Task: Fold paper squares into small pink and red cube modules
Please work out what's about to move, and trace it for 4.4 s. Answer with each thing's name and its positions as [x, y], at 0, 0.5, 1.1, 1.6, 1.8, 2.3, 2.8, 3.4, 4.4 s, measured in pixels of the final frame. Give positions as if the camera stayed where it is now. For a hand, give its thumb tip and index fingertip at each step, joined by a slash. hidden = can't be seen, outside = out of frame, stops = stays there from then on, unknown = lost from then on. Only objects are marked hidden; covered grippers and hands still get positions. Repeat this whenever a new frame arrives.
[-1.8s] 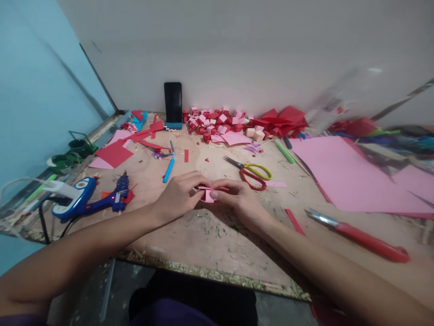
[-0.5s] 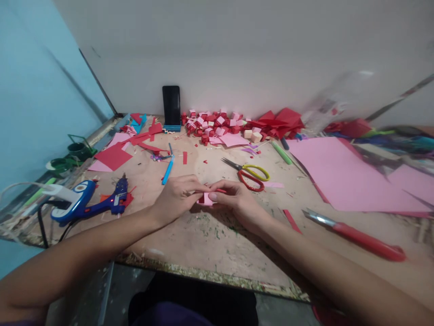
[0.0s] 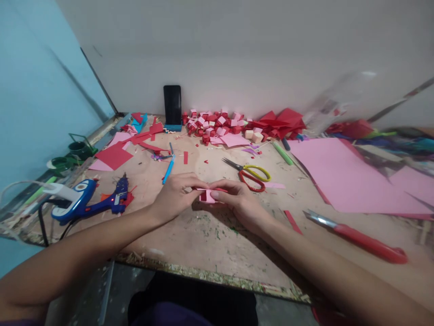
small pink folded paper cube: [208, 196] [207, 193] [206, 196] [207, 197] [209, 198] [209, 199] [215, 190] [214, 194] [211, 196]
left hand: [203, 187]/[210, 191] [205, 188]/[206, 191] [205, 188]/[204, 192] [204, 194]/[211, 191] [205, 195]/[211, 193] [207, 196]/[212, 197] [210, 190]/[212, 188] [212, 190]/[212, 192] [211, 194]/[214, 193]
right hand: [210, 192]/[209, 189] [210, 190]/[208, 187] [210, 190]/[207, 190] [214, 199]/[206, 199] [214, 201]/[207, 201] [211, 199]/[208, 202] [215, 188]/[212, 190] [213, 191]/[213, 199] [211, 195]/[207, 198]

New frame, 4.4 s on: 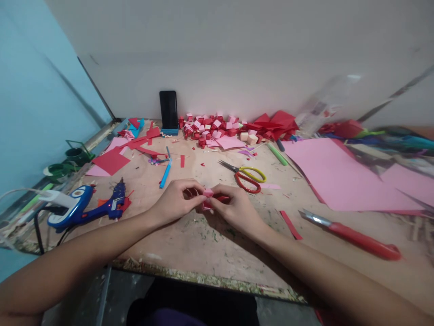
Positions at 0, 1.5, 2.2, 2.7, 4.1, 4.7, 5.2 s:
left hand: [207, 196]/[210, 195] [204, 188]/[205, 186] [200, 189]/[201, 192] [200, 190]/[200, 195] [201, 189]/[209, 192] [206, 192]/[206, 192] [204, 194]/[206, 195]
right hand: [207, 197]/[204, 200] [211, 191]/[211, 190] [207, 191]/[208, 191] [207, 192]/[207, 192] [211, 189]/[212, 189] [209, 189]/[210, 190] [207, 192]/[208, 194]

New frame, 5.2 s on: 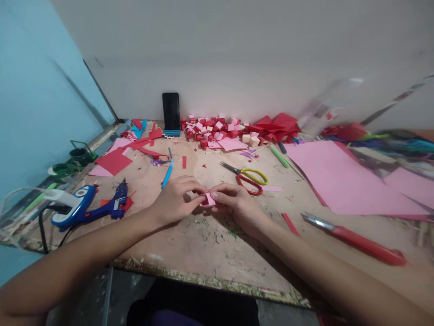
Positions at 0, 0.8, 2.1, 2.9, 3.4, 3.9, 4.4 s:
left hand: [206, 195]/[208, 197] [202, 195]/[209, 197] [197, 194]/[209, 194] [205, 202]/[212, 191] [209, 210]/[215, 194] [208, 206]/[216, 200] [202, 200]/[215, 193]

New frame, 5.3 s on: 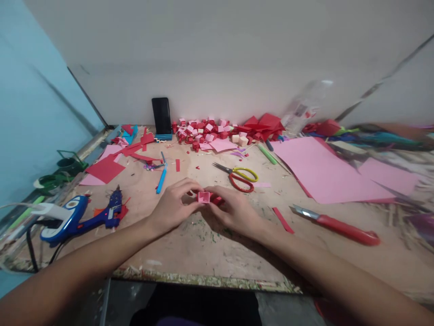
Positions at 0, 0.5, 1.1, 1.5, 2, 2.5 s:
small pink folded paper cube: [204, 197] [205, 201] [208, 210] [206, 208] stops
left hand: [205, 202]/[206, 194] [204, 202]/[211, 197] [208, 209]/[218, 205] [207, 207]/[216, 201] stops
right hand: [208, 202]/[201, 193] [207, 200]/[206, 211] [209, 210]/[204, 217] [210, 206]/[206, 214] [211, 202]/[216, 217] [210, 201]/[217, 215]

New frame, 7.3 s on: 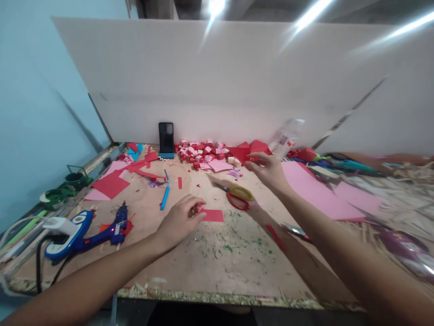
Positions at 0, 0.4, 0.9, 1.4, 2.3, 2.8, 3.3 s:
small pink folded paper cube: [199, 208] [194, 214] [195, 216] [200, 216] [199, 203] [199, 203] hidden
red paper square: [239, 154] [207, 193] [208, 210] [210, 210] [211, 217] [210, 212] [206, 209]
left hand: [204, 212]/[206, 206] [201, 200]/[198, 194] [201, 206]/[201, 210] [204, 208]/[200, 208] [208, 215]/[204, 221] [203, 209]/[201, 217] [204, 209]/[201, 217]
right hand: [248, 161]/[245, 158] [213, 196]/[216, 189] [209, 207]/[208, 215] [207, 215]/[203, 217] [205, 222]/[209, 233] stops

